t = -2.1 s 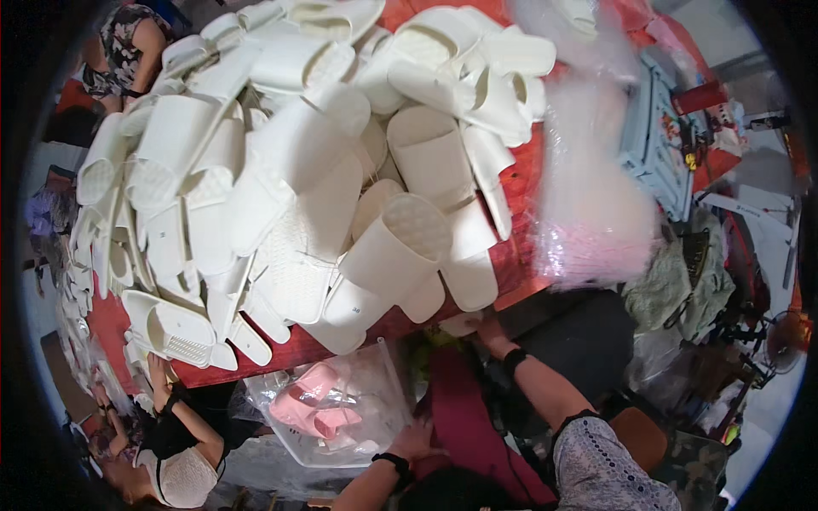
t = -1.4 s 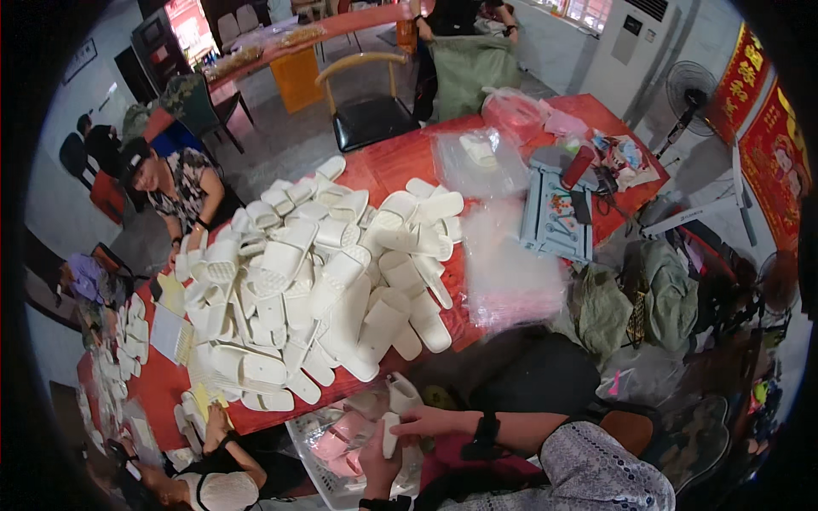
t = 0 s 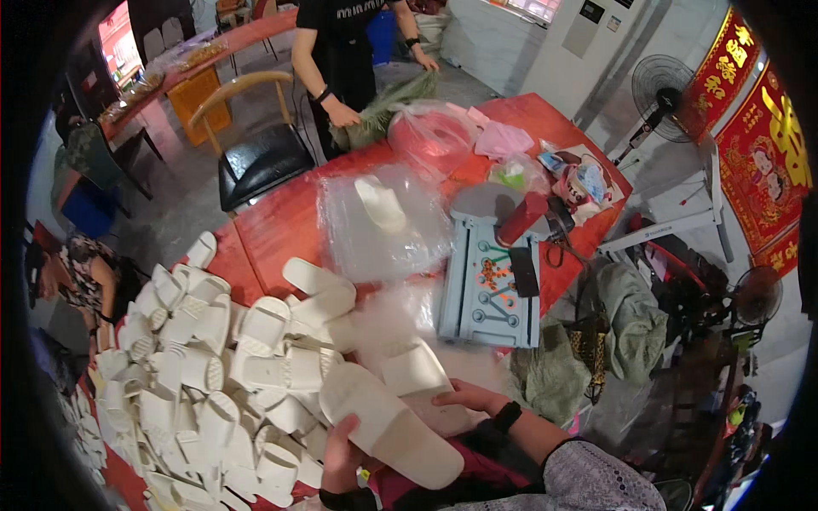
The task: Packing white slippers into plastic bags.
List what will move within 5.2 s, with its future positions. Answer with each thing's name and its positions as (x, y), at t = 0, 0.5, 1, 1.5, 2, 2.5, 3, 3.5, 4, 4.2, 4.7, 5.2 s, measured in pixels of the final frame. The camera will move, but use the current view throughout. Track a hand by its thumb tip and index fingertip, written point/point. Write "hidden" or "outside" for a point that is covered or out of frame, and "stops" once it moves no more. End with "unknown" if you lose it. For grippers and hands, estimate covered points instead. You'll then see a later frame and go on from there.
white slipper: (390, 425) (399, 426) (449, 497) (440, 485) (422, 403) (415, 386) (419, 375) (516, 371) (495, 387) (495, 386) (473, 413) (467, 409)
white slipper: (423, 385) (437, 458) outside (454, 425) (449, 370) (442, 360) (444, 355) (523, 357) (506, 373) (507, 371) (496, 388) (492, 382)
clear plastic bag: (415, 335) (415, 335) (415, 335) (415, 335) (415, 335) (415, 335) (415, 335) (411, 355) (409, 358) (415, 365) (404, 384) (408, 376)
left hand: (352, 416)/(358, 399) (366, 420)/(374, 405) outside/(414, 488) (405, 501)/(408, 475) (400, 394)/(401, 381) (421, 402)/(387, 387) (408, 400)/(384, 388) (424, 381)/(395, 373) (417, 371)/(408, 374) (397, 391)/(386, 393) (376, 447)/(375, 449) (388, 431)/(385, 431)
right hand: (433, 399)/(423, 382) (432, 395)/(428, 386) (451, 500)/(425, 493) (466, 426)/(454, 419) (459, 372)/(454, 356) (424, 384)/(433, 363) (432, 362)/(439, 361) (522, 362)/(513, 358) (505, 376)/(496, 371) (506, 375)/(497, 369) (489, 395)/(484, 389) (478, 395)/(486, 390)

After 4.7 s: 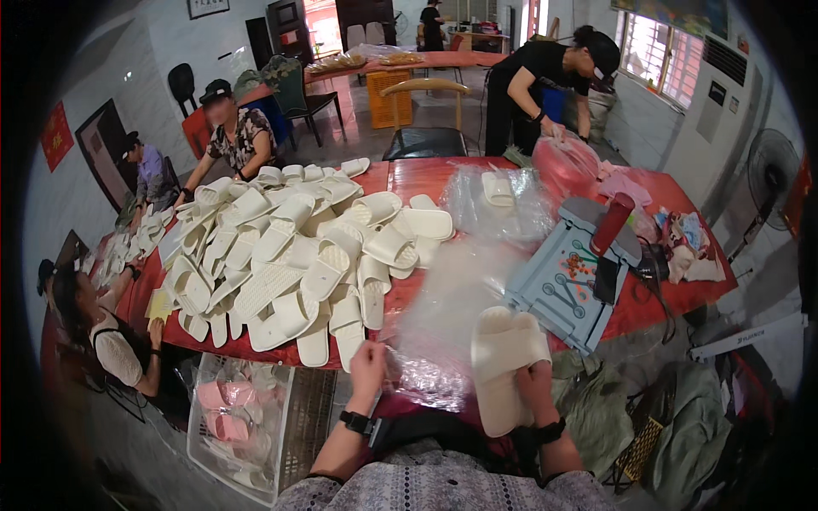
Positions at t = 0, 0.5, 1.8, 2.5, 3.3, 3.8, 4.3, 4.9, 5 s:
white slipper: (493, 374) (489, 383) (489, 384) (501, 389) (483, 338) (488, 398) (480, 410) (495, 378) (490, 385)
white slipper: (529, 358) (529, 364) (528, 359) (542, 362) (522, 332) (515, 362) (502, 369) (535, 354) (528, 349)
clear plastic bag: (447, 326) (457, 317) (456, 316) (452, 315) (458, 321) (459, 318) (473, 317) (458, 321) (459, 324)
left hand: (382, 346)/(379, 353) (405, 333)/(402, 336) (465, 362)/(468, 335) (469, 341)/(470, 334) (465, 362)/(469, 349) (457, 319)/(469, 313) (459, 305)/(466, 297) (479, 344)/(492, 331) (490, 347)/(505, 334)
right hand: (519, 359)/(518, 355) (508, 368)/(519, 374) (514, 375)/(514, 362) (528, 377)/(526, 363) (495, 327)/(508, 337) (512, 377)/(503, 363) (497, 391)/(489, 376) (504, 365)/(516, 366) (497, 365)/(506, 363)

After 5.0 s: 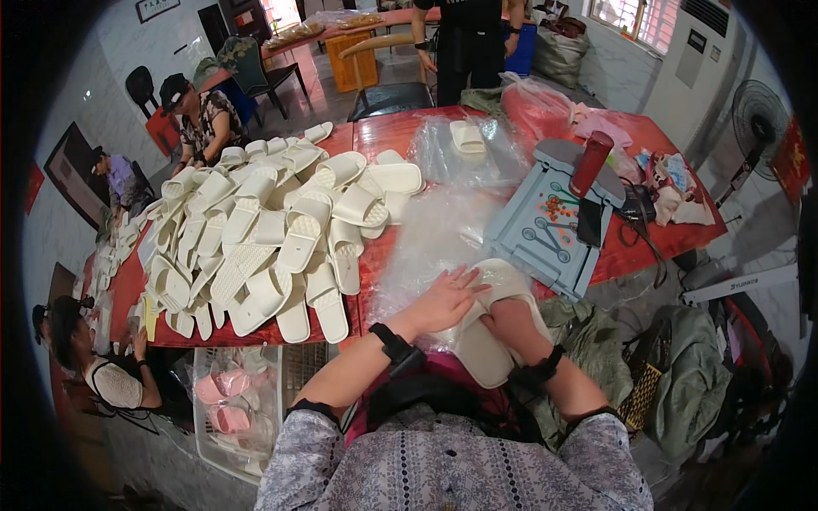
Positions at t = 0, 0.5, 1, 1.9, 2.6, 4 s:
white slipper: (478, 340) (422, 271) (415, 273) (415, 273) (420, 277) (416, 292)
white slipper: (514, 299) (466, 259) (454, 269) (454, 269) (461, 274) (458, 309)
clear plastic bag: (441, 278) (442, 282) (445, 289) (446, 287) (440, 292) (436, 303)
left hand: (472, 301)/(487, 285) (465, 354)/(491, 339) (400, 317)/(375, 299) (391, 324)/(381, 310) (383, 316)/(382, 319) (429, 323)/(439, 313)
right hand: (483, 318)/(493, 316) (441, 267)/(453, 265) (499, 371)/(492, 358) (572, 248)/(572, 245) (499, 300)/(500, 300) (484, 356)/(490, 349)

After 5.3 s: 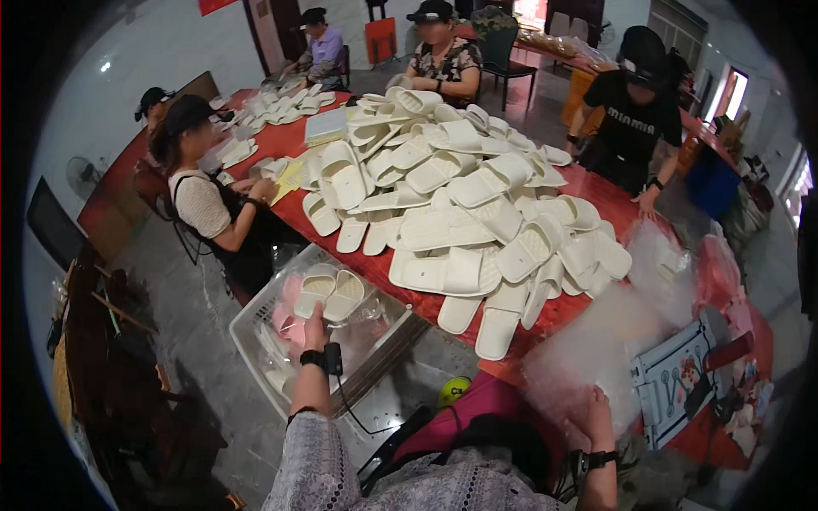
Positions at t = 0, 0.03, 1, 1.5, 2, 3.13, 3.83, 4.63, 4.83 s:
white slipper: (314, 291) (315, 290) (351, 283) stops
white slipper: (344, 296) (344, 295) (377, 295) stops
clear plastic bag: (332, 300) (331, 300) (362, 297) stops
left hand: (326, 305)/(330, 306) (329, 301)/(332, 304) (409, 404)/(404, 404) (417, 413)/(407, 420) (392, 426)/(396, 425) (406, 420)/(402, 423) (413, 406)/(406, 409) (413, 421)/(403, 424) (406, 426)/(395, 429)
right hand: (572, 416)/(593, 388) (573, 416)/(593, 389) (591, 437)/(595, 433) (565, 485)/(564, 486) unknown

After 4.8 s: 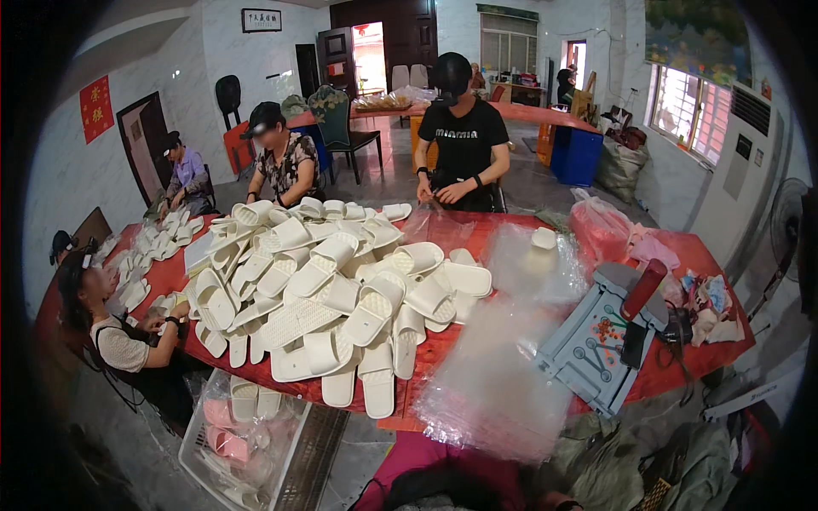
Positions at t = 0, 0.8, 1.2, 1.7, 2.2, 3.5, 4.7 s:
left hand: (361, 505)/(355, 510) outside outside outside outside (371, 502)/outside (368, 472)/(360, 484)
right hand: (530, 503)/(533, 501) (528, 478)/(528, 478) (512, 460)/(512, 459) (523, 454)/(524, 451) (535, 469)/(536, 464) (496, 449)/(500, 449) (554, 439)/(559, 436)

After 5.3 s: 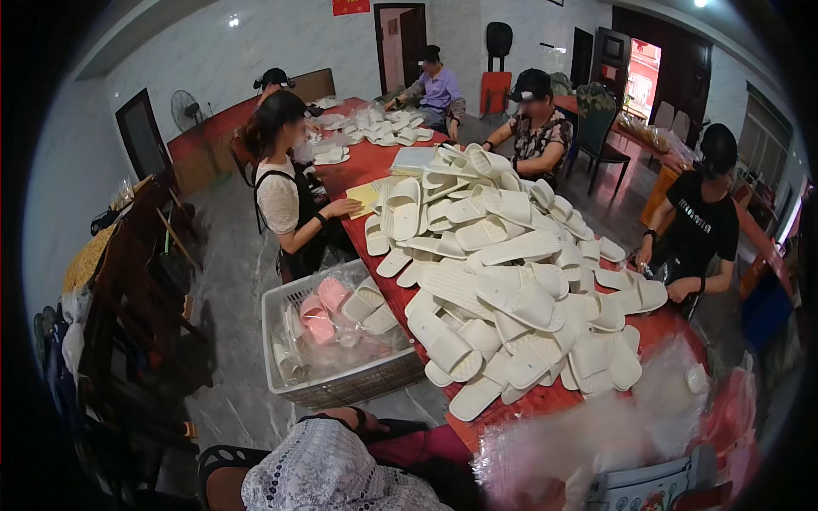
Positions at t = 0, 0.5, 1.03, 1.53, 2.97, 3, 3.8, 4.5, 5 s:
white slipper: (444, 345) (444, 345) (444, 345) (470, 348) (584, 507) (580, 508) (542, 466) (537, 460) (548, 468)
white slipper: hidden hidden hidden hidden (527, 508) (527, 508) (552, 493) (565, 480) (573, 483)
left hand: (394, 431)/(375, 431) (390, 436)/(373, 436) (405, 413)/(394, 404) (486, 341)/(483, 329) (526, 492)/(551, 463) (525, 496)/(551, 467) (533, 454)/(544, 436) (525, 449)/(540, 431) (541, 455)/(544, 444)
right hand: (524, 496)/(555, 480) (521, 490)/(558, 478) (523, 497)/(561, 483) (525, 492)/(560, 480) outside/(603, 507) outside/(599, 508) (560, 498)/(579, 497) (542, 466)/(555, 470) (563, 476)/(558, 483)

